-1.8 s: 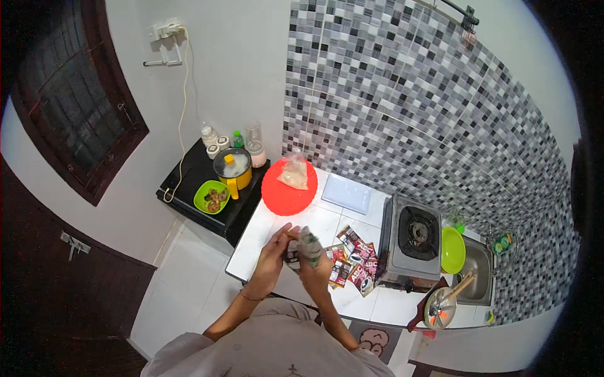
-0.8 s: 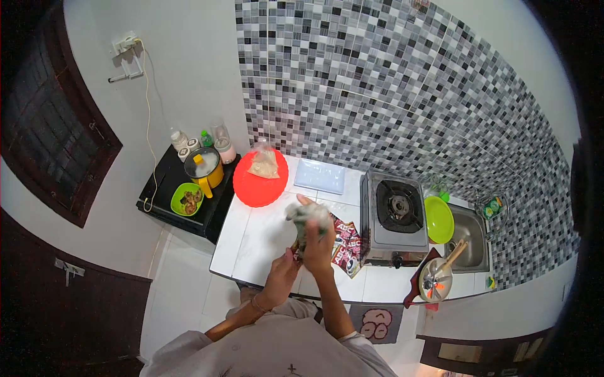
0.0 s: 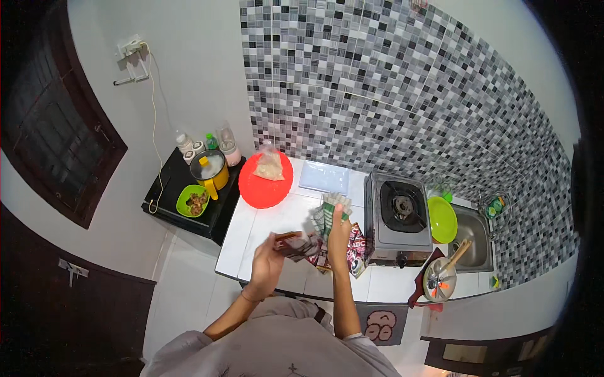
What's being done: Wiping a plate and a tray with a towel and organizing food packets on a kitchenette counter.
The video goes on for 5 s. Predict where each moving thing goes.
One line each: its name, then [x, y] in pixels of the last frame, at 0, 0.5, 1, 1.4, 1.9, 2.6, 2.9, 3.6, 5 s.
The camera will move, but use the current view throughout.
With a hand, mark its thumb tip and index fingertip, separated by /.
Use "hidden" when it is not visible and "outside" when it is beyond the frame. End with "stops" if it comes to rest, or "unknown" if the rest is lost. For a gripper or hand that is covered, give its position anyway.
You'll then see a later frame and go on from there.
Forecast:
green and white checked towel: [328, 215] [248, 266] [259, 266] [287, 250] [299, 262] stops
ABC coffee sachet: [295, 245] [262, 235] [258, 241] [256, 236] [279, 247] [254, 171] [257, 168] stops
left hand: [275, 235]/[297, 233] [236, 215]/[261, 197] [228, 221]/[258, 211] [237, 202]/[249, 217] [267, 215]/[299, 226] [197, 228]/[220, 226] [191, 234]/[212, 231] [192, 233]/[212, 232] [275, 246]/[282, 238]
right hand: [337, 206]/[327, 206] [253, 274]/[256, 238] [266, 270]/[272, 237] [294, 258]/[294, 243] [284, 248]/[283, 229] [261, 172]/[265, 167] [263, 168]/[267, 162] [273, 168]/[274, 156] [336, 234]/[342, 234]

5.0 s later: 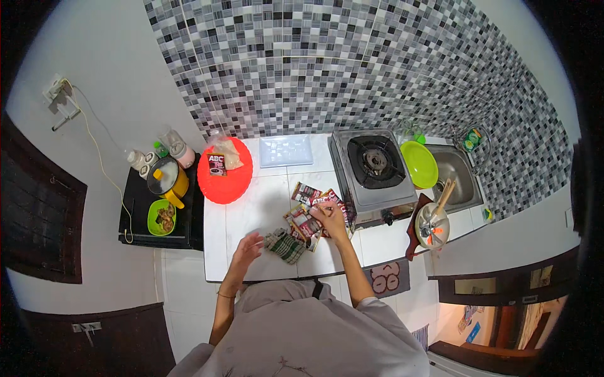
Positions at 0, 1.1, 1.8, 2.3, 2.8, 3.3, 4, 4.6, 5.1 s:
green and white checked towel: [284, 246] [282, 229] [262, 208] [259, 209] [260, 196] [279, 201] [232, 247] [234, 246] [242, 237]
ABC coffee sachet: [327, 202] [229, 228] [245, 211] [239, 212] [252, 224] [237, 261] hidden hidden hidden
left hand: [253, 245]/[257, 233] [214, 224]/[229, 214] [243, 237]/[242, 200] [232, 239]/[243, 202] [260, 238]/[249, 207] [214, 230]/[229, 235] [205, 244]/[223, 204] [226, 252]/[215, 209] [209, 259]/[187, 206]
right hand: [313, 210]/[319, 208] [280, 225]/[287, 219] [266, 212]/[263, 188] [258, 217]/[262, 188] [273, 191]/[260, 189] [294, 193]/[271, 192] [228, 251]/[225, 204] [235, 241]/[240, 196] [238, 236]/[238, 192]

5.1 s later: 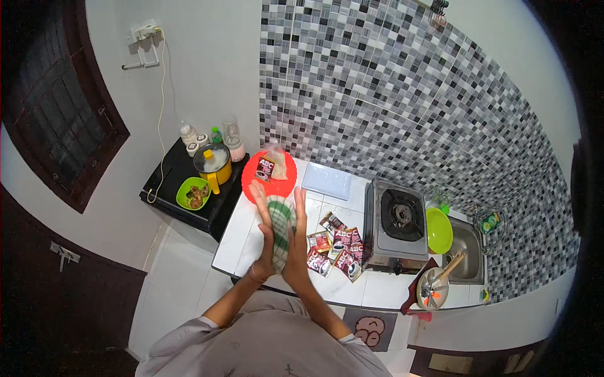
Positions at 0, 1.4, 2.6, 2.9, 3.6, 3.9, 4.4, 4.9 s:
green and white checked towel: [280, 229] [288, 260] stops
ABC coffee sachet: hidden [257, 224] [277, 173] stops
ABC coffee sachet: [341, 240] [341, 240] [341, 240] [341, 240] [341, 240] [341, 240] [337, 229] [275, 241]
left hand: [261, 227]/[249, 182] [240, 208]/[245, 200] [204, 216]/[217, 216] [204, 218]/[217, 218] [204, 221]/[217, 222] [217, 224]/[230, 224] [240, 233]/[249, 232] [281, 242]/[285, 240]
right hand: [290, 219]/[298, 188] [265, 238]/[268, 215] [281, 175]/[287, 173] [281, 175]/[288, 173] [322, 187]/[326, 187] [341, 231]/[345, 224] [345, 227]/[343, 224] [291, 231]/[290, 223]

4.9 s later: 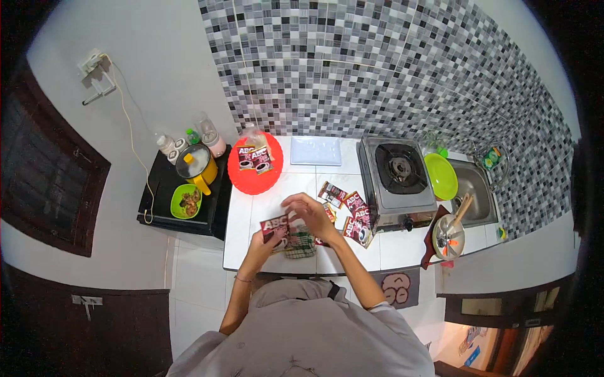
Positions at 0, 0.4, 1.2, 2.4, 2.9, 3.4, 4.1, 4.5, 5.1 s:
green and white checked towel: [299, 244] [291, 246] [292, 209] [295, 216] [311, 215] [298, 219] [291, 218] [276, 240] [284, 256]
ABC coffee sachet: [276, 229] [258, 226] hidden [281, 200] [290, 219] [291, 230] [287, 225] [246, 214] [258, 235]
left hand: [281, 229]/[286, 226] [243, 216]/[265, 209] [270, 225]/[285, 205] [273, 206]/[262, 178] [274, 200]/[283, 190] [265, 203]/[277, 172] [272, 212]/[261, 164] [215, 198]/[246, 208] [236, 219]/[239, 221]
right hand: [289, 215]/[286, 207] [295, 249]/[296, 233] [300, 175]/[283, 175] [307, 184]/[297, 167] [321, 178]/[307, 178] [296, 183]/[289, 158] [295, 186]/[273, 175] [277, 226]/[272, 209] [261, 241]/[256, 222]

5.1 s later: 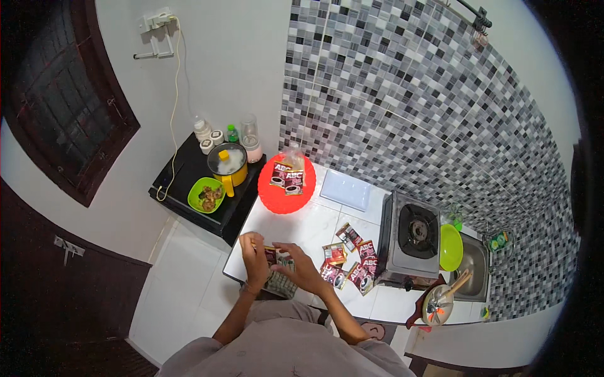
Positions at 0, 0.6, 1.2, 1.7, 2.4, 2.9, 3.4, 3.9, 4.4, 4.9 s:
ABC coffee sachet: [275, 256] [278, 177] [279, 177] [279, 176] [274, 176] [280, 180] stops
left hand: [258, 234]/[259, 237] [218, 226]/[222, 223] [208, 216]/[210, 214] [215, 215]/[217, 212] [217, 216]/[219, 214] [214, 218]/[216, 215] [216, 219]/[217, 215] [219, 217]/[221, 214] [222, 220]/[223, 217] [230, 224]/[233, 221]
right hand: [277, 263]/[278, 244] [288, 184]/[289, 182] [291, 183]/[293, 175] [287, 181]/[297, 171] [286, 178]/[286, 172] [291, 178]/[289, 174] [290, 188]/[293, 177] [276, 194]/[280, 189] [275, 197]/[279, 193] [293, 209]/[293, 202]

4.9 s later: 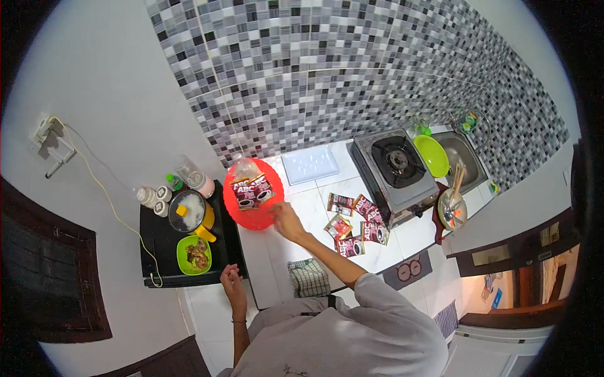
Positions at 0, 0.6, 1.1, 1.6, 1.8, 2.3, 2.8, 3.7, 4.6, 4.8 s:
green and white checked towel: [309, 278] [309, 278] [309, 278] [309, 278] [309, 278] [309, 278] [309, 278] [315, 252] [304, 223] [306, 218]
ABC coffee sachet: [341, 205] [341, 205] [338, 202] [339, 202] [337, 203] [323, 244] [285, 253] hidden [302, 258] [301, 257]
left hand: [233, 270]/[233, 264] [272, 275]/[268, 267] [291, 299]/[292, 293] [277, 320]/[275, 315] [277, 309]/[276, 303] [324, 275]/[297, 254] [290, 261]/[289, 244] [298, 254]/[297, 233] [310, 260]/[306, 241] [294, 255]/[296, 245]
right hand: [275, 216]/[271, 210] [348, 212]/[348, 195] [346, 205]/[345, 196] [342, 205]/[342, 197] [342, 205]/[342, 198] [323, 240]/[323, 223] [320, 238]/[316, 230] [308, 259]/[324, 242] [300, 213]/[302, 223] [310, 202]/[308, 224]

